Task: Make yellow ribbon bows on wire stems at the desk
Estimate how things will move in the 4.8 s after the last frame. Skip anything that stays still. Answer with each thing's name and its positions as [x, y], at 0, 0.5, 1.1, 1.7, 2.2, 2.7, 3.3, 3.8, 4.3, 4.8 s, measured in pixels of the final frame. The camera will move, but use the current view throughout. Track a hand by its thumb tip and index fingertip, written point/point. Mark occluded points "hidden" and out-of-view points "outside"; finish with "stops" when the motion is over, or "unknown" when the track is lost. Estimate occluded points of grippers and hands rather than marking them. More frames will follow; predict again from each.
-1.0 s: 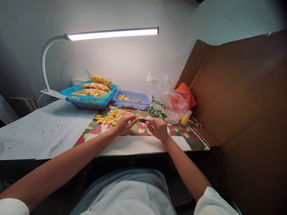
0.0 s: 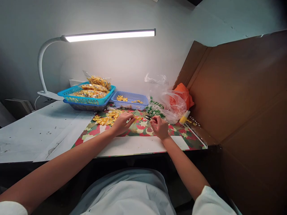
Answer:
red and black thread snips: [150, 119] [143, 121] [142, 121] [142, 121] [140, 121] [143, 121] stops
right hand: [150, 121]/[152, 119] [143, 124]/[146, 122] [143, 124]/[145, 122] [144, 124]/[146, 122] [132, 123]/[136, 123] [137, 121]/[139, 125] [139, 120]/[143, 127] stops

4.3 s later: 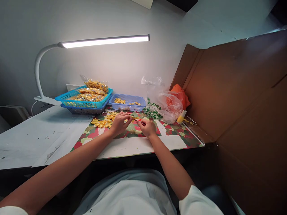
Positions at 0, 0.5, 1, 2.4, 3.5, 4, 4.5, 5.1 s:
yellow ribbon bow with loop: [135, 119] [135, 119] [136, 119] [134, 118] [134, 116] [129, 114] [129, 115] [132, 118]
red and black thread snips: [142, 122] [142, 123] [143, 122] [143, 124] [150, 127] [150, 127] [143, 125] [137, 122]
left hand: [133, 118]/[131, 122] [133, 118]/[131, 122] [133, 118]/[131, 122] [131, 117]/[130, 121] [132, 115]/[131, 119] [127, 112]/[125, 117] [127, 114]/[126, 118] [131, 116]/[129, 120]
right hand: [137, 120]/[142, 128] [137, 121]/[142, 128] [137, 121]/[143, 128] [140, 125]/[144, 126] [128, 125]/[128, 125] [132, 126]/[131, 130] [143, 127]/[144, 127] [138, 122]/[136, 124]

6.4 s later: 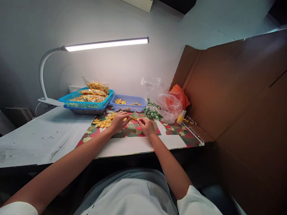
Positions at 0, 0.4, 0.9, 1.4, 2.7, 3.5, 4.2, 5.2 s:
yellow ribbon bow with loop: [134, 119] [134, 119] [134, 119] [134, 119] [132, 111] [124, 143] [125, 143] [126, 146]
red and black thread snips: [140, 121] [140, 121] [140, 121] [140, 122] hidden [141, 127] stops
left hand: [132, 118]/[130, 121] [132, 117]/[130, 121] [132, 117]/[131, 121] [132, 118]/[131, 122] [130, 112]/[129, 118] [120, 142]/[122, 148] [121, 145]/[122, 150] [123, 146]/[121, 153]
right hand: [138, 121]/[137, 123] [138, 122]/[136, 123] [138, 121]/[137, 123] [138, 122]/[137, 123] [136, 122]/[136, 121] [133, 139]/[132, 149] [131, 142]/[130, 144] [129, 145]/[131, 150]

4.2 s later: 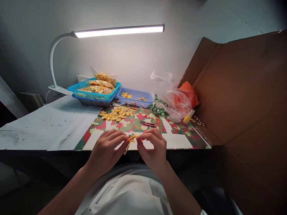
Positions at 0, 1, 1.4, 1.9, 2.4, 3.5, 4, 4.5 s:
red and black thread snips: [148, 124] [148, 124] [148, 124] [148, 124] [148, 124] [145, 141] [143, 142] [143, 139]
left hand: [127, 141]/[128, 145] [129, 141]/[126, 148] [129, 139]/[126, 149] [128, 139]/[128, 135] [132, 143]/[127, 142] [132, 147]/[133, 133] [134, 148]/[135, 134] [136, 144]/[137, 132]
right hand: [139, 138]/[137, 141] [134, 141]/[136, 146] [137, 138]/[138, 143] [134, 138]/[134, 142] [138, 131]/[138, 135] [144, 146]/[149, 142] [143, 146]/[148, 144] [143, 141]/[147, 142]

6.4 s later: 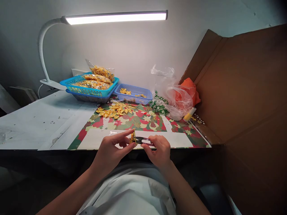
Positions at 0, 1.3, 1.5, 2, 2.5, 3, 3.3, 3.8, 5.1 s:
red and black thread snips: [144, 141] [147, 132] [155, 126] [148, 134] [148, 141] [148, 136] [153, 125] hidden hidden
left hand: [135, 143]/[135, 129] [138, 139]/[138, 128] [137, 143]/[136, 137] [137, 144]/[135, 144] [134, 144]/[138, 150] [137, 143]/[137, 145] [135, 140]/[133, 136] [133, 137]/[133, 136] [133, 138]/[131, 136]
right hand: [143, 143]/[147, 143] [148, 134]/[150, 136] [156, 129]/[158, 135] [151, 135]/[151, 144] [147, 142]/[152, 146] [148, 134]/[152, 140] [153, 126]/[156, 126] [142, 134]/[145, 141] [139, 135]/[135, 134]

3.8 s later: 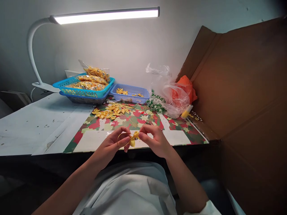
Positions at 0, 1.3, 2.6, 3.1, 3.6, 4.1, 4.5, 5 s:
yellow ribbon bow with loop: [134, 138] [132, 139] [133, 129] [131, 132] [130, 129] [129, 131] stops
left hand: [130, 137]/[129, 136] [129, 138]/[128, 136] [128, 128]/[128, 130] [128, 128]/[127, 131] [128, 125]/[127, 127] [128, 132]/[125, 128] [127, 132]/[128, 133] [127, 133]/[126, 138]
right hand: [139, 133]/[142, 140] [136, 135]/[132, 134] [138, 124]/[134, 126] [133, 128]/[132, 131] [134, 128]/[133, 128] [133, 128]/[132, 130] stops

